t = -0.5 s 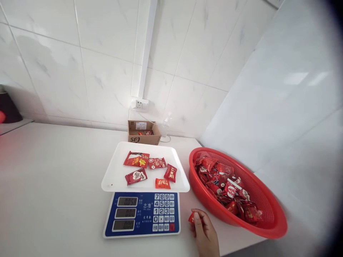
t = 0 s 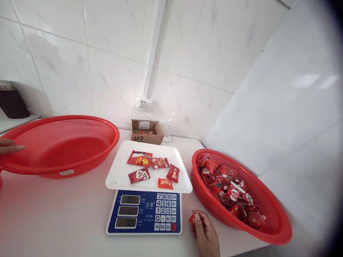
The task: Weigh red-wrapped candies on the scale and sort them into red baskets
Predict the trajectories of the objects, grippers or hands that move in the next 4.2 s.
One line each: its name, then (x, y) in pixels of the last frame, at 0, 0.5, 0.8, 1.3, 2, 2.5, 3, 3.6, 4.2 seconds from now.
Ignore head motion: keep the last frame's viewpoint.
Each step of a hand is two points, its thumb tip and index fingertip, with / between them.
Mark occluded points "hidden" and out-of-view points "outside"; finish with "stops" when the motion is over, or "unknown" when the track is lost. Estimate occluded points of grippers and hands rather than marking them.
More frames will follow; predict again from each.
small orange-red candy: (192, 218) (198, 216) (196, 201) (173, 183) (143, 135) (162, 166) (142, 136) (174, 176) (159, 182)
red and yellow snack packet: (140, 158) (140, 158) (140, 158) (140, 158) (140, 158) (146, 160) (119, 161) (86, 161) (86, 161)
dark red candy with white label: (139, 175) (139, 175) (139, 175) (137, 165) (83, 148) stops
red flower-patterned candy: (160, 163) (160, 163) (160, 163) (160, 163) (160, 163) (156, 164) (129, 136) (105, 150) (105, 150)
dark red candy with lettering: (173, 173) (173, 173) (173, 173) (173, 173) hidden hidden hidden (173, 182) (118, 163)
small orange-red candy: (165, 183) (165, 183) (165, 183) (163, 185) (100, 146) stops
right hand: (196, 214)/(192, 213) (198, 215)/(196, 211) (189, 197)/(189, 194) (170, 185)/(168, 182) (136, 133)/(139, 132) (161, 167)/(160, 168) (135, 138)/(138, 135) (172, 179)/(165, 175) (152, 178)/(149, 166)

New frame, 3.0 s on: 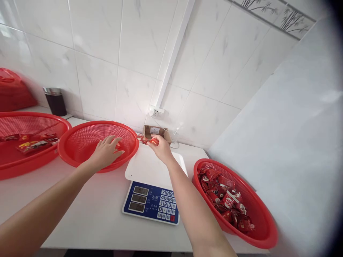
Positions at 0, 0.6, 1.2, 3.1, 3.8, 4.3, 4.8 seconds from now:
small orange-red candy: (154, 141) (177, 178) (165, 181) hidden (190, 201) (187, 179) (181, 153)
red and yellow snack packet: (133, 159) (108, 156) stops
red flower-patterned candy: (143, 139) (122, 148) stops
dark red candy with lettering: hidden (175, 182) (135, 162) hidden hidden hidden hidden
blue digital scale with white tray: (154, 183) (154, 183) (154, 183) (158, 174) (168, 166) (169, 161) (169, 161)
left hand: (123, 149)/(122, 140) (126, 178)/(128, 166) (134, 161)/(136, 156) (131, 168)/(127, 173) (148, 159)/(149, 168) (141, 168)/(139, 177) (148, 190)/(144, 194)
right hand: (150, 143)/(152, 141) (175, 180)/(170, 175) (162, 175)/(159, 166) unknown

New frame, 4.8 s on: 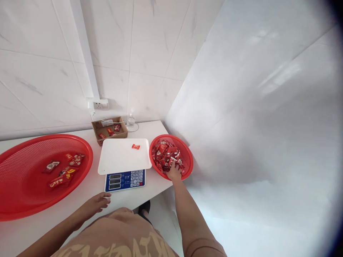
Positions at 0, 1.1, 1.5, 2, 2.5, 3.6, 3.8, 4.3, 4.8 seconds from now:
square red snack packet: hidden hidden hidden (130, 175) (120, 177) (118, 154) stops
dark red candy with lettering: hidden hidden hidden (134, 173) (129, 177) (129, 159) stops
dark red candy with white label: hidden hidden (140, 151) (106, 163) (97, 172) (92, 184) (98, 192) (112, 186) (118, 151)
bright red candy packet: hidden hidden (147, 167) (120, 186) (108, 194) (94, 206) (99, 211) (98, 208) (98, 202)
left hand: (111, 197)/(112, 196) (123, 189)/(124, 188) (135, 165)/(139, 162) (127, 174)/(128, 169) (116, 181)/(117, 176) (106, 191)/(108, 189) (113, 201)/(115, 200) (107, 198)/(108, 196) (104, 199)/(105, 191)
right hand: (165, 170)/(176, 160) (179, 161)/(183, 157) (155, 162)/(160, 154) (135, 170)/(138, 163) (133, 169)/(135, 172) (119, 176)/(122, 173) (111, 195)/(113, 196) (129, 187)/(132, 191) (140, 163)/(140, 164)

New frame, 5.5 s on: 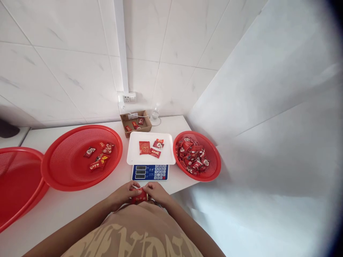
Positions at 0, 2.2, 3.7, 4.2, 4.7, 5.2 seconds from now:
bright red candy packet: (140, 196) (164, 150) stops
left hand: (143, 190)/(140, 189) (137, 184)/(135, 184) (137, 189)/(136, 188) (140, 182)/(138, 182) (141, 180)/(140, 180) (136, 182)/(135, 182)
right hand: (142, 188)/(145, 193) (156, 214)/(155, 214) (157, 148)/(159, 140) (167, 157)/(167, 150) (185, 164)/(184, 162) (183, 162)/(182, 162)

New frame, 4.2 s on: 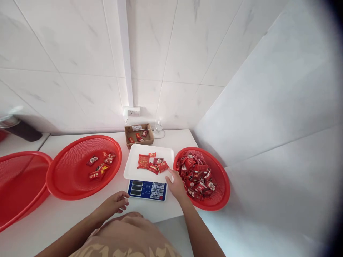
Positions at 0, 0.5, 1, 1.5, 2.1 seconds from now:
right hand: (166, 175)/(166, 167) (185, 186)/(185, 183) (184, 183)/(183, 183) (191, 189)/(189, 184) (197, 192)/(193, 186)

